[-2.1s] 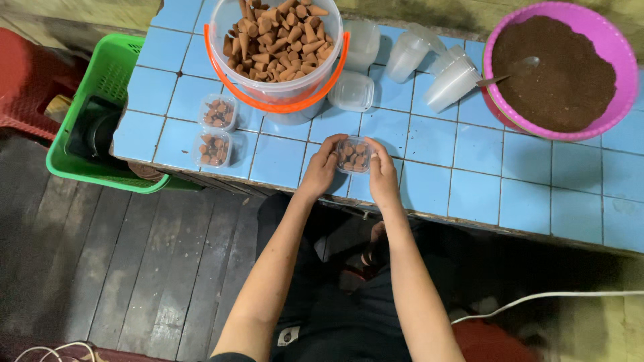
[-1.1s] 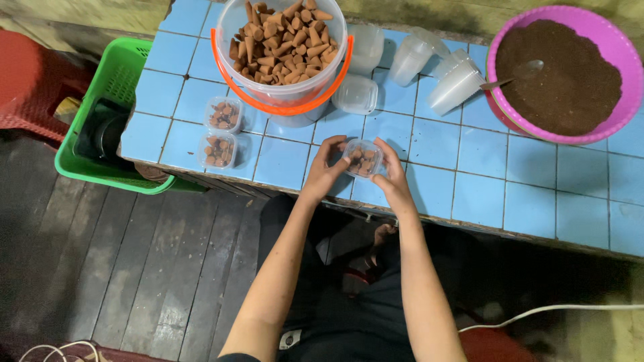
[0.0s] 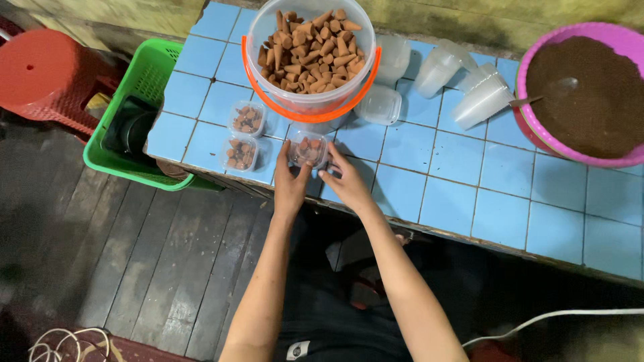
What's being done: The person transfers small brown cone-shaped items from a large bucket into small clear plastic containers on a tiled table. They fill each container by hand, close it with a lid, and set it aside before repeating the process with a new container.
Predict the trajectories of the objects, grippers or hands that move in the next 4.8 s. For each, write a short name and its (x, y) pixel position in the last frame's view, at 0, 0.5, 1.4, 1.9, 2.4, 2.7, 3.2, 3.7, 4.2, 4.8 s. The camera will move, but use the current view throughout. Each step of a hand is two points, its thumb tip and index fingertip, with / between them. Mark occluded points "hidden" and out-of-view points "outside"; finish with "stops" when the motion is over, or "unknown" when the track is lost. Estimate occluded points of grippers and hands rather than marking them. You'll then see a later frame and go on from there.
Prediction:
small clear lidded container full of cones: (308, 151) (298, 143) (291, 131) (286, 130) stops
left hand: (309, 162)/(287, 140) (295, 155)/(274, 133) (297, 156)/(272, 138) (301, 157)/(269, 137) (302, 158)/(271, 137) (300, 159)/(275, 144) (298, 157)/(299, 173) (375, 130)/(375, 115) (409, 65)/(384, 70) (403, 78)/(373, 52)
right hand: (317, 172)/(329, 142) (308, 167)/(316, 134) (310, 158)/(308, 130) (309, 164)/(303, 132) (309, 162)/(304, 128) (309, 160)/(304, 130) (338, 164)/(335, 163) (424, 106)/(415, 103) (404, 77)/(413, 64) (405, 69)/(414, 55)

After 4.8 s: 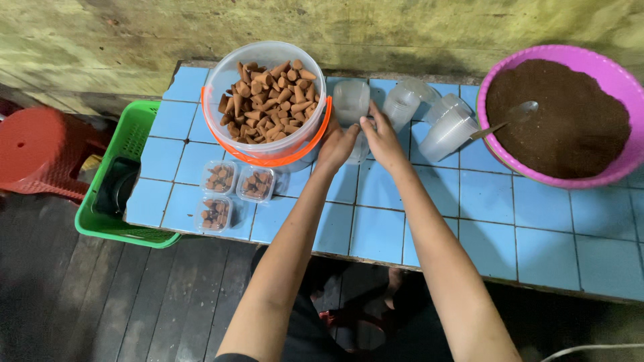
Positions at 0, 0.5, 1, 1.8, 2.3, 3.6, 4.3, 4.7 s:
small clear open plastic container: (350, 99) (350, 98) (346, 100) (377, 159) (364, 204) stops
left hand: (361, 124)/(330, 102) (366, 119)/(344, 115) (361, 125)/(333, 103) (374, 191)/(350, 157) (352, 238)/(334, 209) (339, 232)/(323, 205) (228, 104)/(222, 106) (233, 102)/(234, 100)
right hand: (361, 116)/(370, 100) (363, 121)/(370, 102) (363, 118)/(371, 98) (392, 188)/(402, 159) (379, 234)/(376, 211) (384, 226)/(379, 209) (304, 106)/(292, 103) (266, 93)/(245, 79)

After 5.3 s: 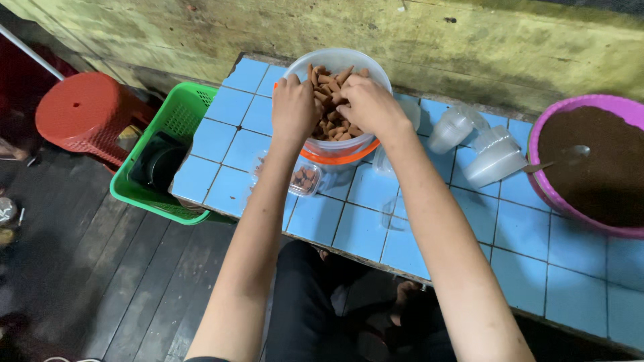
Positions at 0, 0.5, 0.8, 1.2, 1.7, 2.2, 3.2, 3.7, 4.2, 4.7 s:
small clear open plastic container: (395, 214) (395, 214) (395, 214) (395, 214) (395, 214) (395, 214) (395, 214) (403, 226) stops
small brown cone: hidden (295, 83) (310, 107) (373, 192) (397, 212) hidden hidden (392, 218) stops
small brown cone: hidden (371, 105) (423, 158) (421, 198) (422, 215) (428, 219) (422, 221) (420, 224) (410, 221) (402, 221)
left hand: (311, 102)/(306, 97) (308, 86)/(301, 74) (316, 113)/(322, 103) (374, 192)/(376, 190) (400, 212)/(399, 212) (396, 215)/(396, 216) (400, 216)/(397, 219) (385, 213)/(384, 213) (390, 218)/(382, 219) (391, 218)/(383, 220)
right hand: (341, 110)/(345, 105) (375, 113)/(357, 97) (420, 165)/(418, 150) (416, 203)/(417, 191) (421, 219)/(421, 207) (426, 223)/(433, 214) (421, 224)/(426, 217) (417, 225)/(421, 220) (411, 225)/(408, 218) (403, 226)/(402, 223)

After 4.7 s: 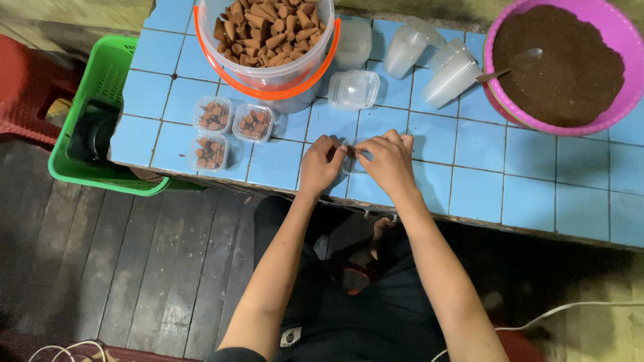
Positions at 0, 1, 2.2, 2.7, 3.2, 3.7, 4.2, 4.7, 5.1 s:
left hand: (346, 148)/(339, 152) (346, 148)/(338, 154) (345, 146)/(337, 153) (337, 142)/(335, 151) (329, 139)/(329, 144) (330, 142)/(331, 149) (324, 133)/(332, 151) (248, 49)/(240, 59) (251, 59)/(258, 59)
right hand: (359, 154)/(358, 151) (362, 152)/(357, 147) (381, 140)/(377, 126) (388, 145)/(385, 140) (402, 142)/(389, 156) (398, 145)/(391, 152) (407, 136)/(390, 149) (347, 30)/(334, 25) (286, 38)/(281, 47)

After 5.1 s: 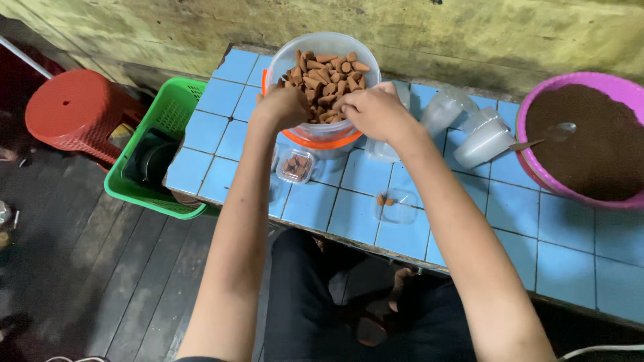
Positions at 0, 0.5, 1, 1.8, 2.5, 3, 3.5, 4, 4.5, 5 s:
small brown cone: hidden hidden hidden hidden (291, 103) (350, 161) (382, 199) (390, 203) (389, 203) (377, 209)
small brown cone: hidden hidden hidden (347, 96) (382, 121) (404, 174) (408, 197) (403, 203) (399, 205) (390, 209)
left hand: (306, 115)/(311, 115) (309, 114)/(310, 112) (305, 111)/(303, 110) (304, 107)/(300, 110) (301, 96)/(303, 102) (342, 155)/(344, 158) (382, 199)/(382, 199) (381, 206)/(380, 206) (385, 205)/(381, 199) (372, 199)/(369, 202)
right hand: (344, 106)/(337, 111) (339, 108)/(332, 109) (341, 114)/(337, 116) (343, 99)/(335, 92) (381, 130)/(373, 113) (419, 171)/(407, 164) (408, 203)/(408, 195) (404, 208)/(402, 199) (402, 210)/(397, 202) (396, 212)/(393, 209)

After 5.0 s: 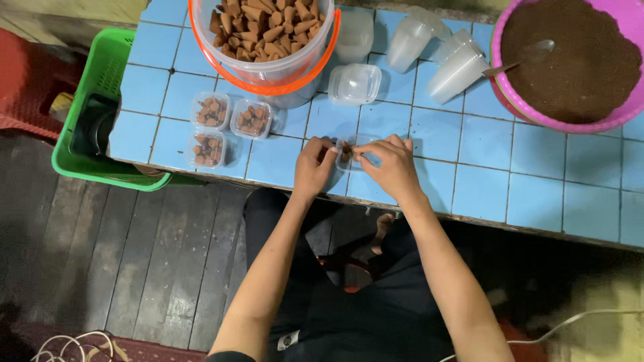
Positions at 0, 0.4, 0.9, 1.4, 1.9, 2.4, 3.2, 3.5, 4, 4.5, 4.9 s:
left hand: (335, 146)/(333, 150) (344, 152)/(334, 156) (344, 151)/(333, 159) (341, 151)/(334, 155) (321, 143)/(325, 149) (340, 154)/(334, 143) (343, 151)/(337, 153) (343, 156)/(339, 150) (352, 158)/(346, 159) (352, 158)/(348, 157) (326, 139)/(318, 154)
right hand: (360, 156)/(357, 154) (358, 157)/(355, 157) (358, 160)/(355, 156) (357, 161)/(353, 157) (375, 154)/(374, 134) (366, 158)/(365, 133) (370, 152)/(366, 136) (370, 152)/(366, 138) (372, 152)/(365, 139) (371, 151)/(367, 137) (380, 144)/(375, 140)

